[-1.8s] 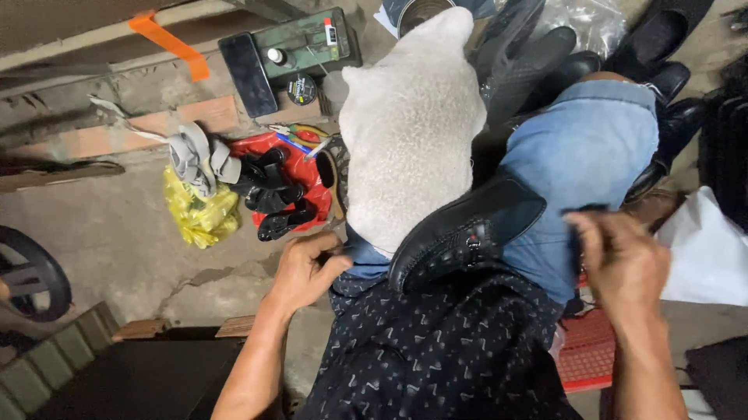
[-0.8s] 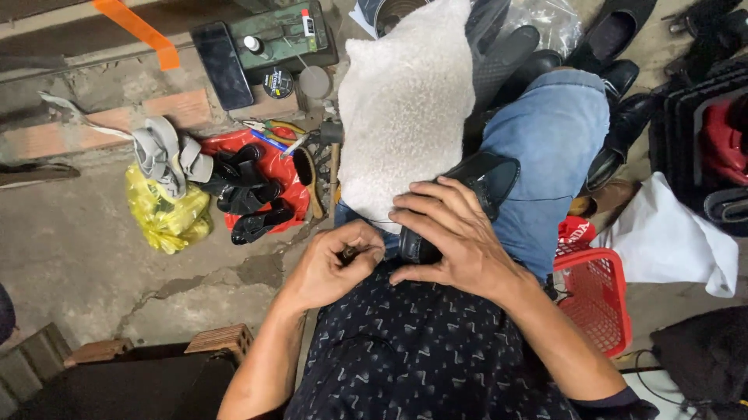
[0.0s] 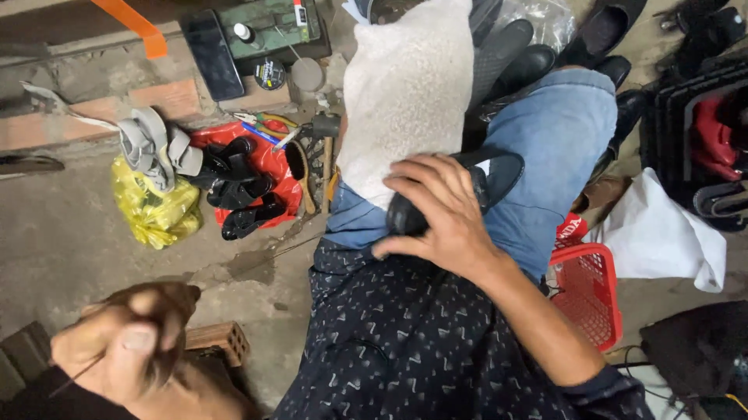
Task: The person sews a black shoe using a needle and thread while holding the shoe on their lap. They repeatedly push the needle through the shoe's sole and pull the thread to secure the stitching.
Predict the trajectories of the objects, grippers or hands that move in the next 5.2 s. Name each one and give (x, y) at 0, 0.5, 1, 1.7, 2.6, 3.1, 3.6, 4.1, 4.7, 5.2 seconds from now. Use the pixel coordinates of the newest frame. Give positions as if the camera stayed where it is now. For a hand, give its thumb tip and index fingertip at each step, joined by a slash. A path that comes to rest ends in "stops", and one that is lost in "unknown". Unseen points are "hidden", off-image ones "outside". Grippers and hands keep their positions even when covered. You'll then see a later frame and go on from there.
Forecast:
black leather loafer: (473, 187) (453, 199) (474, 201) (452, 199) (442, 214) (442, 214) (454, 216) (448, 209) (453, 210) (454, 217)
wooden-handled sewing awl: (76, 377) (392, 243) (350, 225) hidden hidden (351, 240) (366, 247) hidden hidden (324, 260)
black thread: (263, 259) hidden hidden hidden (510, 196) (369, 211) (387, 209) (369, 227) (381, 205) (377, 247)
left hand: (151, 333)/(140, 358) (414, 255)/(376, 249) (371, 233)/(343, 246) (225, 216)/(216, 244) (339, 251)/(342, 217) (377, 231)/(387, 222) (384, 235)/(394, 235) (70, 245)/(80, 273) (220, 213)/(219, 204) (350, 251)/(362, 248)
right hand: (375, 258)/(389, 183) (488, 230)/(492, 216) (665, 177)/(663, 185) (539, 216)/(525, 200) (548, 184)/(579, 206) (527, 201)/(526, 189) (482, 242)/(480, 237) (486, 228)/(485, 215) (550, 229)/(541, 244) (505, 198)/(507, 221)

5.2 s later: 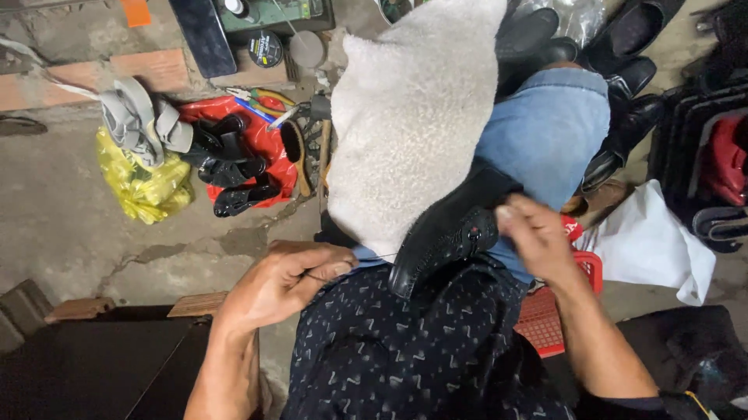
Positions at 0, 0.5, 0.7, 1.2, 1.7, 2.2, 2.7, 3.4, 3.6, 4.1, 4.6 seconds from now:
black leather loafer: (453, 231) (456, 223) (450, 229) (443, 228) (444, 233) (441, 236) (440, 233) (445, 230) (444, 229) (449, 232) (535, 264)
wooden-handled sewing awl: (316, 275) (312, 274) (310, 274) (319, 280) (329, 286) (339, 293) (339, 299) (340, 289) (338, 286) (345, 278) hidden
black thread: (372, 258) (384, 259) (373, 253) (335, 229) (348, 279) (367, 276) (382, 267) (383, 262) (386, 261) (450, 257) (539, 251)
left hand: (344, 267)/(356, 263) (355, 263)/(372, 257) (335, 272)/(353, 262) (307, 273)/(319, 304) (309, 272)/(316, 298) (366, 290)/(374, 268) (372, 284)/(375, 282) (374, 276)/(382, 266) (375, 274)/(381, 266) (378, 278)/(376, 258) (428, 267)/(439, 251)
right hand: (508, 213)/(507, 236) (517, 189)/(524, 215) (499, 206)/(499, 226) (483, 222)/(480, 220) (529, 203)/(553, 234) (543, 229)/(535, 224) (472, 225)/(501, 240) (487, 198)/(515, 219) (489, 198)/(517, 222) (493, 205)/(511, 215) (464, 284)/(505, 243)

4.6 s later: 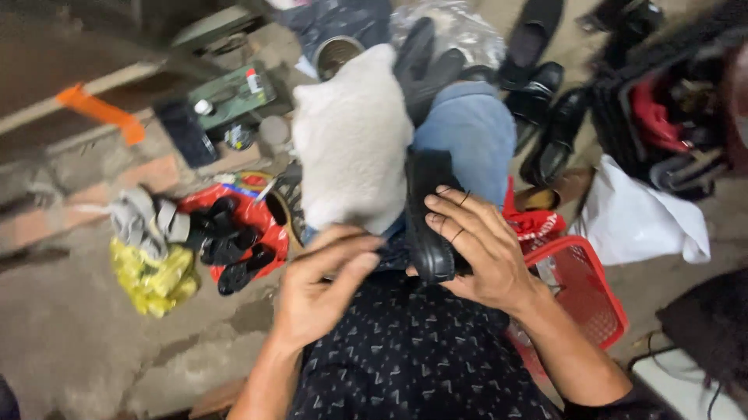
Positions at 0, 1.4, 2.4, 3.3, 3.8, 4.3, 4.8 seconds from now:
black leather loafer: (429, 213) (465, 157) (418, 158) (431, 153) (418, 162) (452, 148) (452, 148)
wooden-handled sewing awl: hidden (442, 241) (328, 228) (325, 218) (323, 212) hidden hidden
black thread: (458, 216) (409, 186) (323, 175) (326, 171) (334, 172) (557, 195) (567, 196)
left hand: (369, 254)/(375, 238) (414, 268)/(438, 244) (309, 254)/(325, 231) (326, 230)/(353, 204) (315, 223)/(327, 205) (474, 216)/(483, 141) (400, 115)/(404, 76)
right hand: (410, 265)/(426, 216) (449, 207)/(462, 193) (373, 203)/(353, 190) (369, 194)/(352, 178) (381, 249)/(377, 174) (666, 190)/(537, 164) (562, 204)/(546, 193)

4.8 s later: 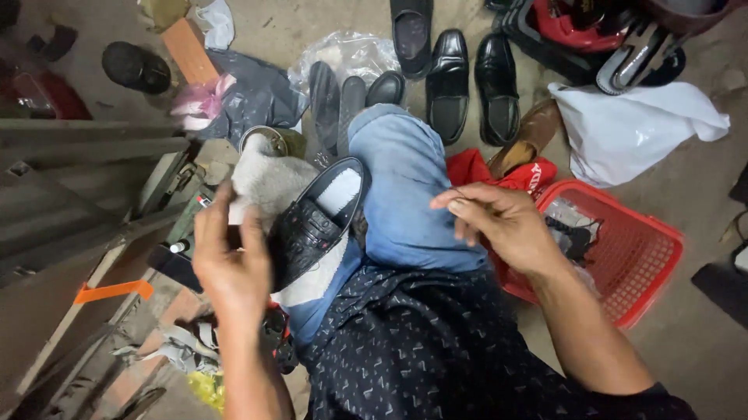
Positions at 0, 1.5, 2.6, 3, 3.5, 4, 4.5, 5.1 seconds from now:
black leather loafer: (318, 219) (318, 219) (318, 219) (318, 219) (310, 242) (338, 268) (329, 276) (336, 271)
black thread: (453, 194) (441, 228) (379, 234) (368, 151) (260, 276) (270, 279) (261, 283) (266, 279)
left hand: (253, 215)/(232, 188) (305, 210)/(315, 209) (329, 219)/(335, 220) (284, 298)/(260, 269) (258, 328)/(265, 313) (243, 334)/(252, 322) (247, 326)/(258, 312) (241, 318)/(261, 304)
right hand: (451, 206)/(436, 199) (463, 231)/(446, 238) (390, 228)/(375, 238) (390, 145)/(383, 142) (326, 217)/(322, 216) (372, 256)/(355, 249) (355, 284)/(338, 292) (345, 274)/(330, 280)

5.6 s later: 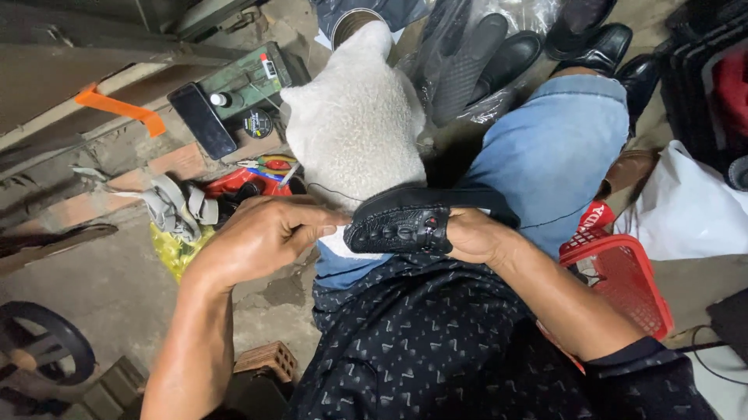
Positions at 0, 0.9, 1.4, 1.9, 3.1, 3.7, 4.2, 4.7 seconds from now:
black leather loafer: (423, 222) (439, 225) (423, 214) (434, 215) (445, 226) (430, 220) (433, 222) (439, 233)
wooden-handled sewing awl: hidden hidden (324, 219) (322, 222) (348, 233) (342, 232) (338, 232) (292, 251)
left hand: (317, 233)/(349, 220) (344, 239)/(345, 245) (342, 233)/(318, 228) (344, 232)/(304, 231) (359, 239)/(332, 247) (354, 241)/(324, 251) (350, 239)/(310, 255) (304, 260)/(298, 252)
right hand: (420, 221)/(402, 219) (467, 230)/(448, 216) (455, 215)/(433, 203) (456, 215)/(436, 213) (443, 222)/(449, 231) (438, 218)/(436, 224) (438, 214)/(441, 223) (441, 223)/(440, 228)

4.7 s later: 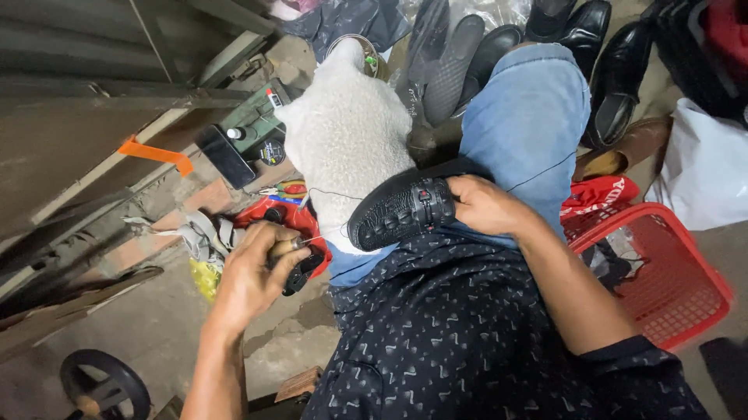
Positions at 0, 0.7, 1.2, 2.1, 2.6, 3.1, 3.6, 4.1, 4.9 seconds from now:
black leather loafer: (417, 205) (417, 205) (412, 202) (415, 206) (422, 199) (417, 199) (422, 193) stops
wooden-handled sewing awl: (292, 245) (331, 232) (322, 229) (317, 233) (277, 248) (299, 236) (322, 224) (323, 225) (333, 221)
left hand: (303, 253)/(298, 246) (341, 240)/(333, 240) (342, 233)/(308, 248) (337, 241)/(317, 239) (289, 257)/(279, 248) (324, 235)/(333, 229) (338, 229)/(313, 239) (341, 233)/(312, 240) (308, 233)/(334, 227)
right hand: (433, 207)/(434, 213) (429, 207)/(427, 212) (429, 198)/(433, 210) (448, 194)/(433, 197) (345, 256)/(335, 215) (339, 246)/(332, 214) (342, 241)/(334, 210) (346, 246)/(337, 212) (349, 246)/(340, 209)

